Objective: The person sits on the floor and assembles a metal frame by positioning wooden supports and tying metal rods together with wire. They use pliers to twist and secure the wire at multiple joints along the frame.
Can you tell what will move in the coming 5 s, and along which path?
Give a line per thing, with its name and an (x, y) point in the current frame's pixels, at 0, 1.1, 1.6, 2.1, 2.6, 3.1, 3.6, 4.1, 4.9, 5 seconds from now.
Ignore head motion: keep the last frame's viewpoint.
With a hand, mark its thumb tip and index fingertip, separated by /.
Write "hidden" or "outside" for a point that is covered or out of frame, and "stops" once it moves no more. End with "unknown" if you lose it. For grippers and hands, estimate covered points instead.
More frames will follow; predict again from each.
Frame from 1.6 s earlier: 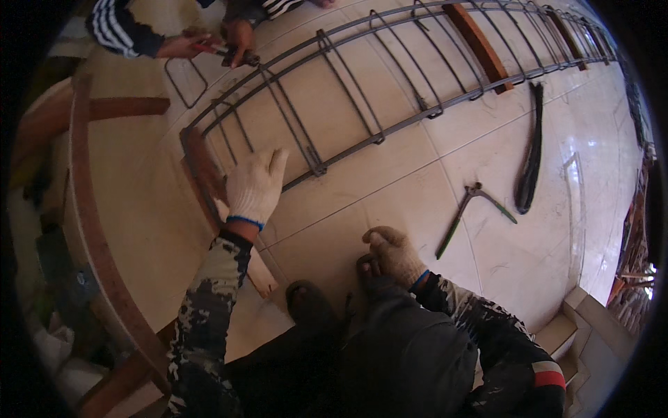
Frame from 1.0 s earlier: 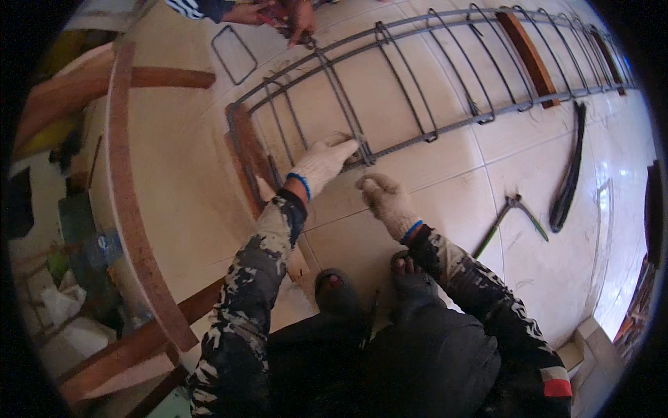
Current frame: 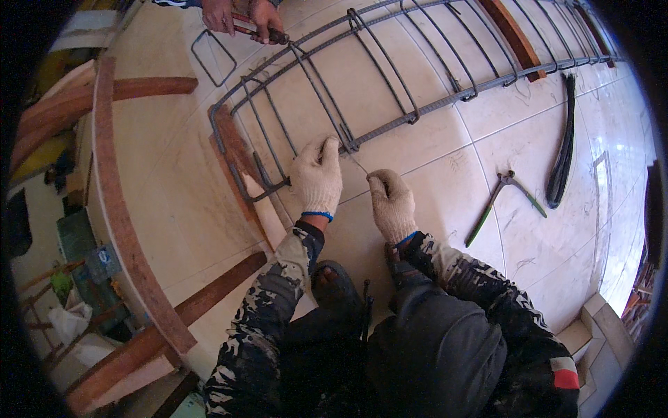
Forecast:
thin tie wire: (356, 162) (355, 145) (339, 131) (349, 141) (351, 140) (350, 147) (358, 141) (351, 145) stops
left hand: (331, 139)/(331, 145) (356, 161)/(346, 149) (353, 155)/(337, 151) (352, 152)/(342, 145) (354, 151)/(343, 137) (354, 154)/(346, 139) (353, 156)/(345, 142) (357, 152)/(343, 142) (352, 159)/(336, 136) (350, 158)/(335, 135)
right hand: (372, 177)/(372, 175) (351, 131)/(353, 127) (342, 109)/(345, 101) (355, 158)/(347, 140) (355, 149)/(343, 135) (351, 154)/(340, 140) (381, 140)/(374, 123) (353, 158)/(348, 149) (361, 166)/(358, 151) (360, 166)/(356, 150)

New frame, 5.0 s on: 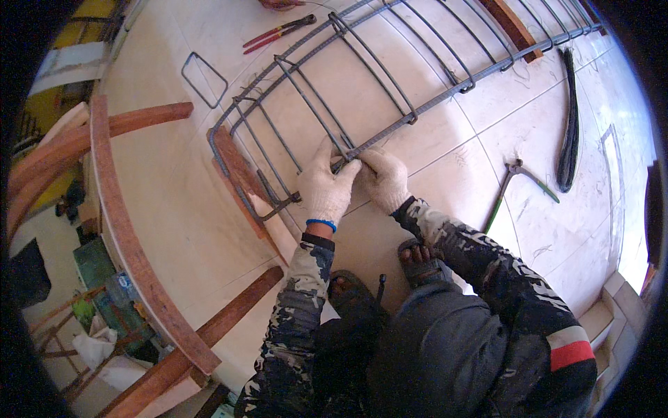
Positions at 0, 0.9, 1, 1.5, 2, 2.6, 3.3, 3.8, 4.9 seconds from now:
green-handled pliers: (517, 180) (517, 180) (517, 180) (517, 180) (517, 180) (517, 180) (517, 180) (517, 180) (376, 218)
thin tie wire: (352, 155) (353, 157) (351, 156) (347, 153) (340, 155) (346, 161) (350, 146) (329, 158) (352, 161)
left hand: (353, 163)/(334, 142) (352, 162)/(347, 157) (349, 166)/(345, 158) (340, 148)/(335, 161) (323, 146)/(327, 156) (338, 182)/(339, 182) (340, 164)/(337, 166) (307, 156)/(314, 157) (376, 183)/(383, 201)
right hand: (364, 169)/(358, 154) (358, 160)/(359, 160) (351, 158)/(355, 163) (361, 152)/(357, 160) (348, 165)/(348, 178) (350, 146)/(351, 157) (433, 169)/(434, 167) (490, 196)/(519, 172) (395, 240)/(377, 243)

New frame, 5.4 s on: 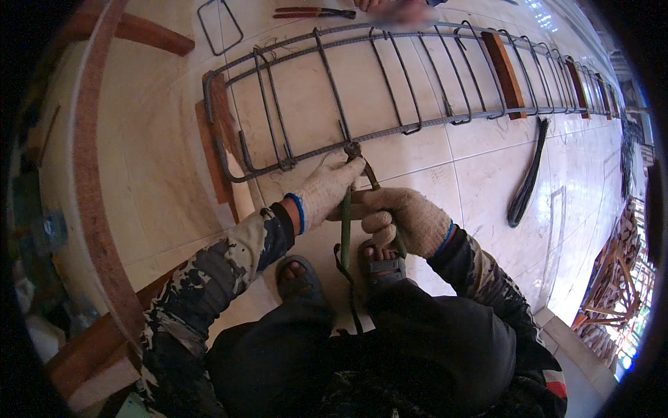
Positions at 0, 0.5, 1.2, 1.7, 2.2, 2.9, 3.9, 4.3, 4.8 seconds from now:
green-handled pliers: (358, 190) (359, 186) (364, 195) (419, 197) (400, 184) (395, 197) (420, 198) (441, 196) (427, 192)
thin tie wire: (349, 146) (335, 146) (354, 146) (361, 144) (348, 153) (353, 150) (352, 149) (363, 148) (351, 147)
left hand: (357, 159)/(361, 177) (335, 148)/(321, 145) (365, 170)/(329, 177) (357, 179)/(353, 198) (350, 182)/(340, 200) (348, 198)/(359, 193) (366, 179)/(360, 201) (365, 172)/(371, 190) (361, 178)/(357, 196)
right hand: (367, 201)/(348, 207) (366, 198)/(334, 198) (322, 198)/(318, 209) (377, 212)/(347, 213) (314, 217)/(323, 228) (352, 215)/(327, 216) (341, 224)/(338, 235) (371, 205)/(349, 209) (355, 213)/(349, 225)

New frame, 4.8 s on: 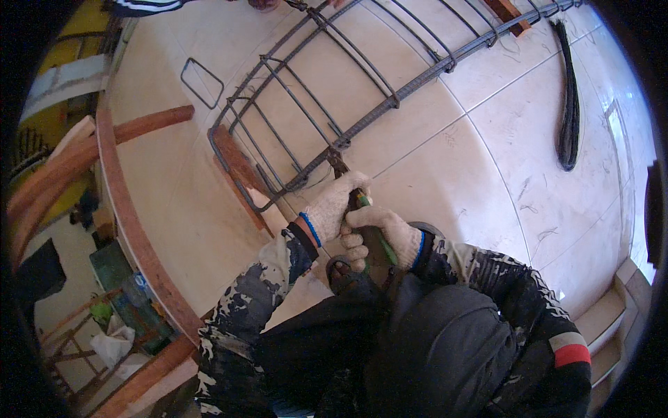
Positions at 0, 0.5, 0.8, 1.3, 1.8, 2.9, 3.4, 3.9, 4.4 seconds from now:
green-handled pliers: (359, 199) (356, 207) (358, 196) (364, 188) (453, 166) (503, 160) stops
thin tie wire: (333, 152) (334, 152) (357, 162) hidden hidden hidden hidden hidden hidden
thin tie wire: hidden hidden hidden hidden hidden hidden (561, 156) (513, 157) (438, 163)
left hand: (361, 174)/(364, 192) (358, 173)/(359, 193) (365, 181)/(364, 200) (366, 189)/(377, 190) (403, 198)/(406, 180) (492, 198)/(494, 192) (540, 192)/(549, 161) (579, 188)/(573, 159) (425, 197)/(430, 219)
right hand: (351, 215)/(347, 228) (353, 212)/(339, 222) (335, 228)/(343, 234) (352, 221)/(344, 233) (474, 213)/(463, 202) (553, 157)/(555, 158) (568, 162)/(566, 165) (591, 261)/(591, 260) (489, 232)/(488, 226)

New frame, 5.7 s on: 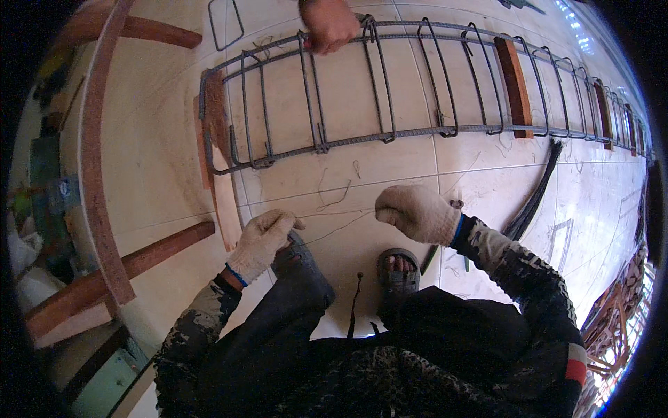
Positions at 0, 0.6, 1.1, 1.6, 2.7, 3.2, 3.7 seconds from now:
thin tie wire: (342, 224) (349, 218) (373, 208) (402, 146) (371, 189) (383, 206) (384, 193)
left hand: (289, 216)/(298, 228) (299, 241)/(291, 244) (361, 208)/(366, 203) (388, 144)/(395, 158) (372, 191)/(365, 203) (367, 213)/(358, 222) (362, 196)/(358, 196)
right hand: (382, 215)/(381, 209) (397, 212)/(399, 207) (404, 207)/(401, 197) (420, 133)/(407, 130) (382, 217)/(390, 195) (412, 206)/(410, 202) (399, 224)/(397, 215)

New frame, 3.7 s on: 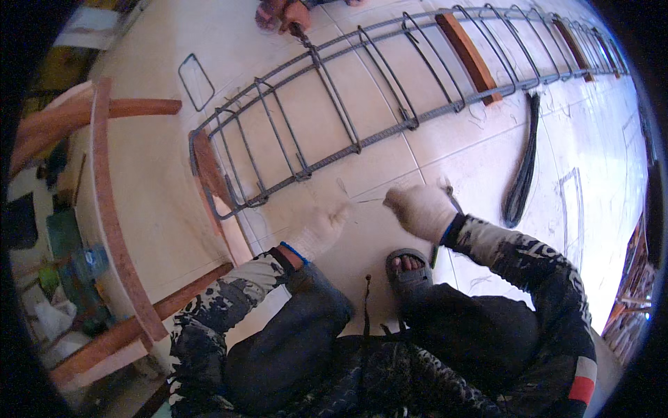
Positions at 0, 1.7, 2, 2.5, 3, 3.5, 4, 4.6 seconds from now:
thin tie wire: (368, 201) (390, 193) (400, 192) (362, 88) (394, 160) (410, 163) hidden hidden
left hand: (349, 209)/(348, 210) (354, 123)/(348, 135) (358, 121)/(356, 134) (343, 104)/(348, 116) (335, 96)/(337, 99) (380, 170)/(350, 145) (333, 149)/(340, 165) (373, 152)/(347, 146)
right hand: (390, 226)/(387, 218) (408, 211)/(406, 211) (421, 213)/(419, 216) (368, 110)/(360, 112) (394, 182)/(386, 182) (407, 184)/(399, 185) (436, 227)/(472, 200) (446, 246)/(457, 237)

